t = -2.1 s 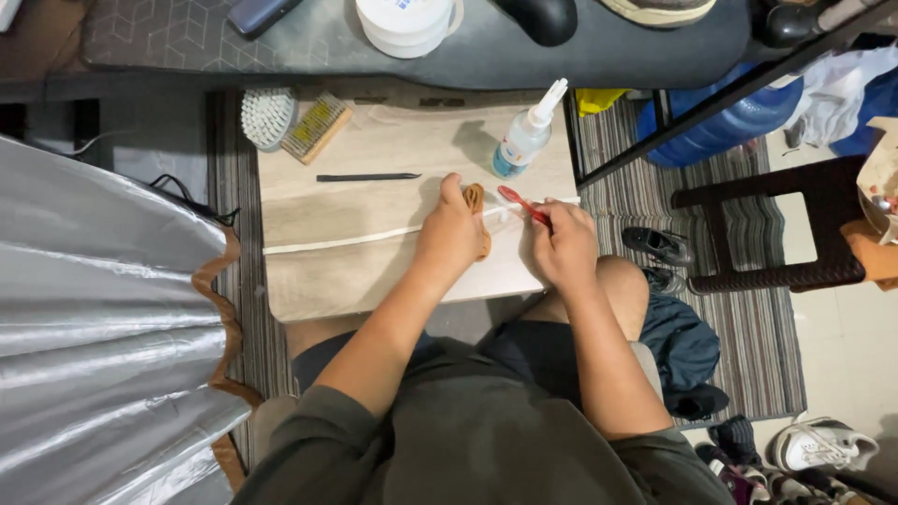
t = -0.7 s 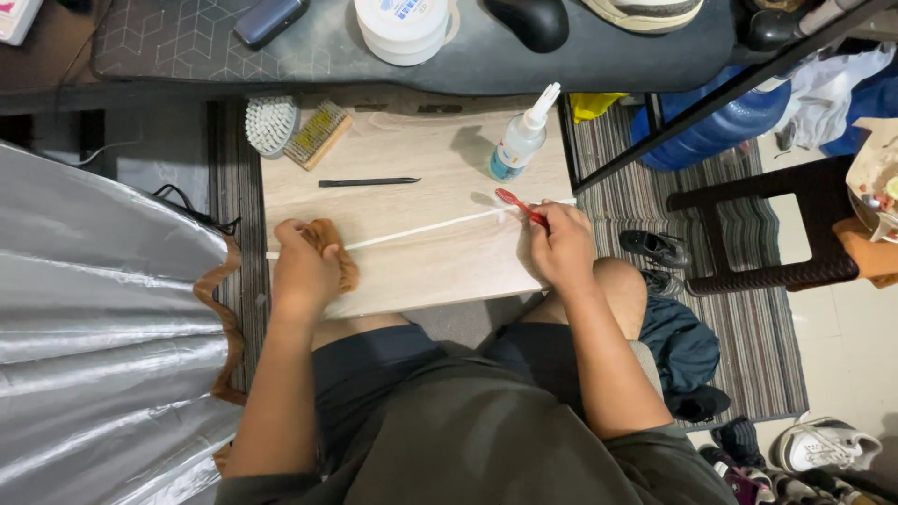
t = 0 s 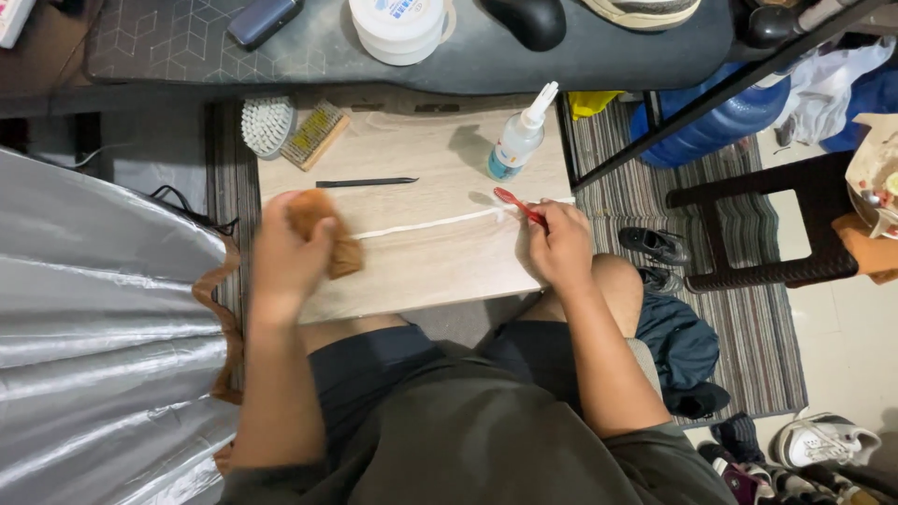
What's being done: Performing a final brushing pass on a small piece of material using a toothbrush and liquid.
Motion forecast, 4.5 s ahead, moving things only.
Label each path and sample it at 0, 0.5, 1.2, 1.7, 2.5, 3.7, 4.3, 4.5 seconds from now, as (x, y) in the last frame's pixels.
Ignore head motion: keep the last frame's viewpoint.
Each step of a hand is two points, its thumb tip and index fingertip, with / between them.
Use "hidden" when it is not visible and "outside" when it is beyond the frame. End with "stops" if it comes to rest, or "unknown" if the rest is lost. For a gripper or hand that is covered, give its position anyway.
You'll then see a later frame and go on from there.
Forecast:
orange cloth: (327, 231) (477, 229) (473, 195) (465, 198) (423, 211) (313, 234) (447, 221) (454, 215)
white shoelace: (418, 226) (405, 229) (413, 226) (412, 237) (442, 218) (420, 225) (400, 229) (407, 228)
left hand: (331, 216)/(300, 194) (478, 218)/(464, 220) (478, 215)/(473, 206) (481, 218)/(466, 207) (431, 225)/(417, 223) (326, 252)/(298, 236) (441, 240)/(448, 221) (464, 241)/(457, 219)

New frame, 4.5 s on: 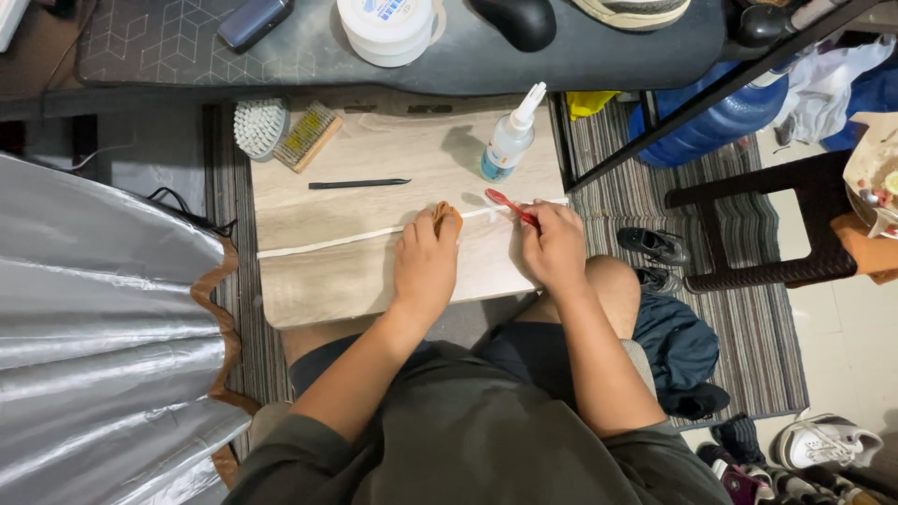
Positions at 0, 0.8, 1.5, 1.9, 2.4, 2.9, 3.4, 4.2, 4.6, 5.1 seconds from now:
orange cloth: (446, 216) (405, 221) (454, 202) (468, 208) (443, 212) (395, 222) (353, 231) (258, 233) (263, 229) (422, 269)
white shoelace: (400, 229) (427, 219) (395, 225) (409, 224) (387, 232) (415, 226) stops
left hand: (456, 242)/(449, 220) (414, 236)/(398, 225) (452, 219)/(454, 203) (464, 223)/(464, 215) (444, 228)/(433, 215) (402, 238)/(386, 225) (358, 243)/(344, 234) (265, 244)/(248, 241) (277, 238)/(234, 213) (418, 281)/(413, 238)

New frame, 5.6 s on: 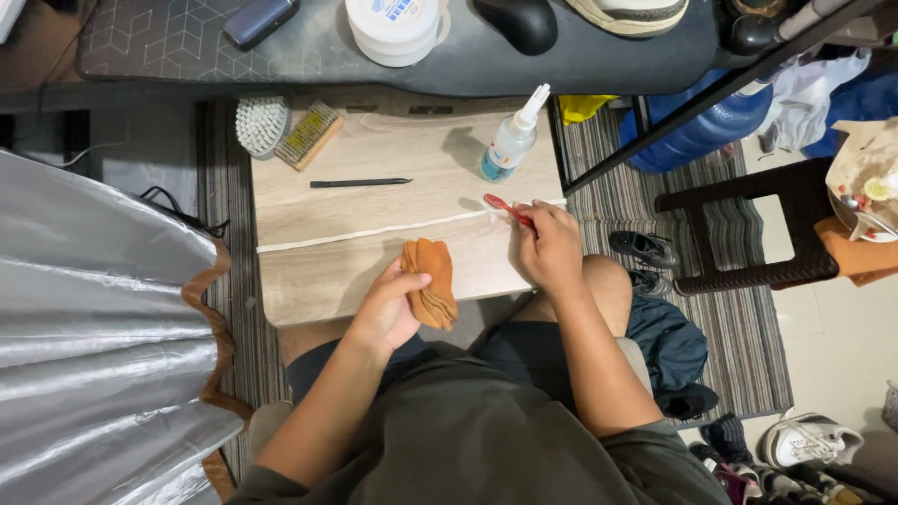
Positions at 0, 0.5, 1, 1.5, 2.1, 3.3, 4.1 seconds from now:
orange cloth: (432, 281) (405, 273) (404, 266) (390, 279) (460, 296) (480, 313) (471, 296)
red toothbrush: (522, 219) (527, 219) (537, 222) (539, 233) (500, 261) (512, 282) (507, 271)
left hand: (428, 278)/(427, 250) (398, 254)/(395, 242) (396, 258)/(385, 243) (396, 262)/(373, 247) (454, 304)/(455, 258) (465, 299)/(463, 296) (455, 293)/(449, 295)
right hand: (523, 225)/(520, 218) (527, 223)/(520, 213) (536, 224)/(533, 215) (535, 236)/(534, 230) (489, 266)/(474, 256) (479, 310)/(488, 293) (495, 288)/(491, 283)

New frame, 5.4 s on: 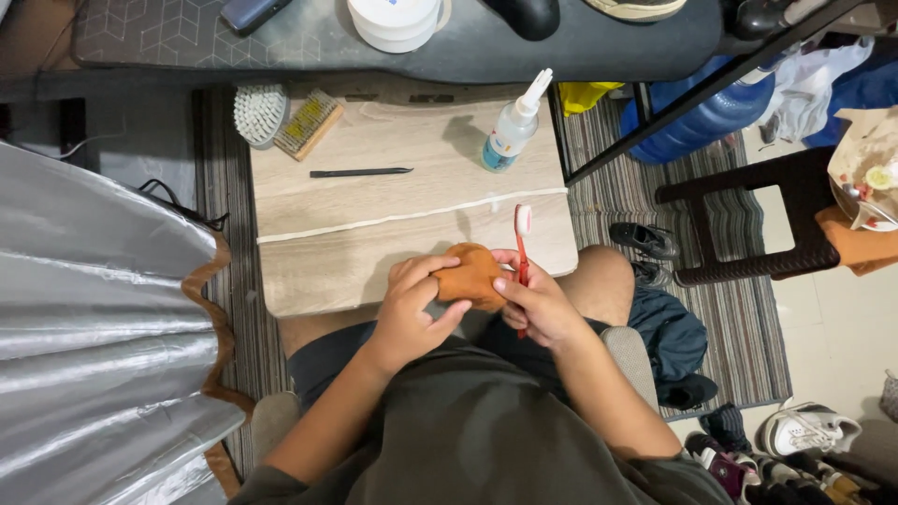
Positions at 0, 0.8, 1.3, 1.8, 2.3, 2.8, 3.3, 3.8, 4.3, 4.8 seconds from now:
orange cloth: (470, 276) (473, 285) (469, 292) (471, 299) (468, 296) (466, 288) (453, 289) (432, 238) (449, 209) (452, 193)
red toothbrush: (523, 267) (540, 262) (514, 268) (522, 273) (507, 278) (495, 273) (497, 294) (561, 251) (556, 247) (558, 229)
white shoelace: (413, 215) (413, 215) (413, 215) (413, 215) (413, 215) (413, 215) (413, 215) (413, 215) (413, 215) (406, 196)
left hand: (468, 298)/(448, 301) (470, 300)/(459, 298) (463, 294)/(460, 295) (466, 300)/(449, 262) (459, 280)/(466, 280) (455, 288)/(448, 243) (487, 304)/(451, 252) (441, 240)/(411, 205) (442, 210)/(431, 185) (462, 231)/(457, 191)
right hand: (495, 281)/(493, 256) (501, 276)/(505, 254) (483, 301)/(487, 268) (486, 297)/(494, 279) (486, 298)/(487, 284) (472, 289)/(484, 290) (473, 293)/(474, 307) (538, 249)/(525, 250) (535, 247)/(525, 248) (543, 237)/(540, 223)

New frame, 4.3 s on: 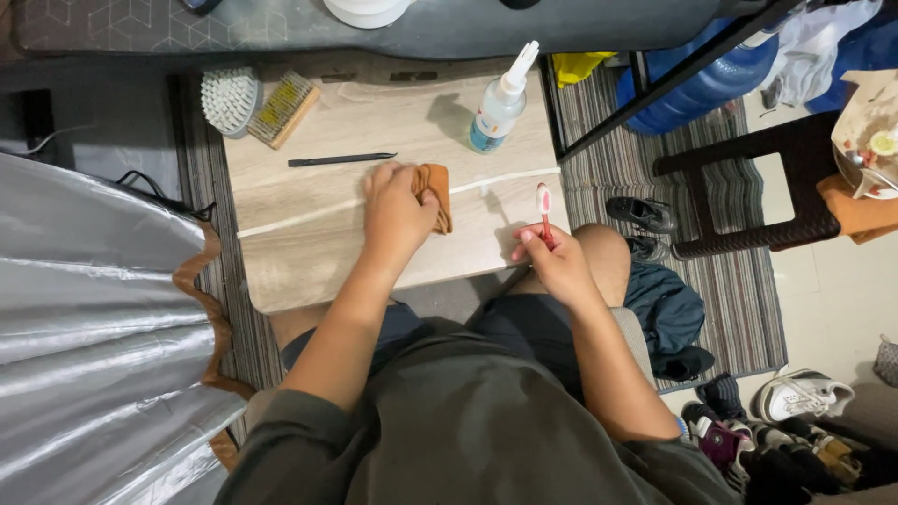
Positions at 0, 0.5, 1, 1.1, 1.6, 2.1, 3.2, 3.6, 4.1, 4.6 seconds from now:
orange cloth: (435, 196) (437, 179) (402, 223) stops
red toothbrush: (547, 231) (549, 214) (512, 211) (482, 225) (481, 221) (465, 224) (481, 224) (505, 210) (542, 200) (529, 191)
white shoelace: (362, 201) (377, 194) (414, 210) (414, 210) (411, 214) stops
left hand: (428, 197)/(415, 171) (449, 218)/(443, 177) (422, 249)/(400, 211) (425, 251)/(399, 213) stops
right hand: (525, 232)/(516, 234) (534, 223)/(530, 208) (519, 231)/(517, 215) (502, 245)/(494, 224) (496, 251)/(489, 227) (483, 251)/(474, 234) (491, 250)/(481, 232) (514, 237)/(511, 217) (549, 220)/(550, 196) (532, 209)/(539, 188)

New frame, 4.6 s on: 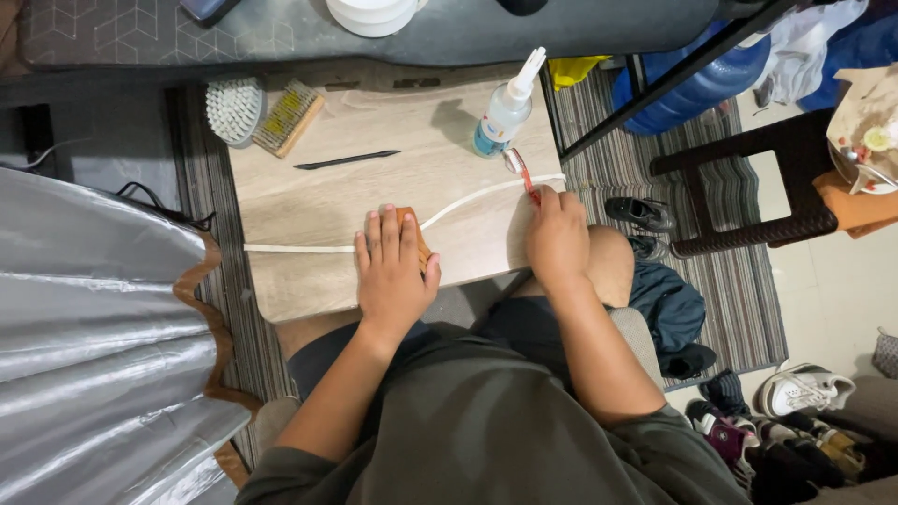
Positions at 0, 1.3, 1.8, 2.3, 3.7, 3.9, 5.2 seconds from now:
red toothbrush: (533, 192) hidden (536, 202) (536, 202) hidden hidden (525, 211)
spray bottle with blue label: (505, 112) (524, 147) (503, 277) (498, 282) (492, 93) (494, 82) (492, 80)
right hand: (537, 210)/(544, 189) (498, 146)/(553, 77) (481, 243)/(471, 222) (468, 247)/(455, 235) (483, 73)/(489, 67) (485, 61)/(493, 51) (527, 227)/(524, 207)

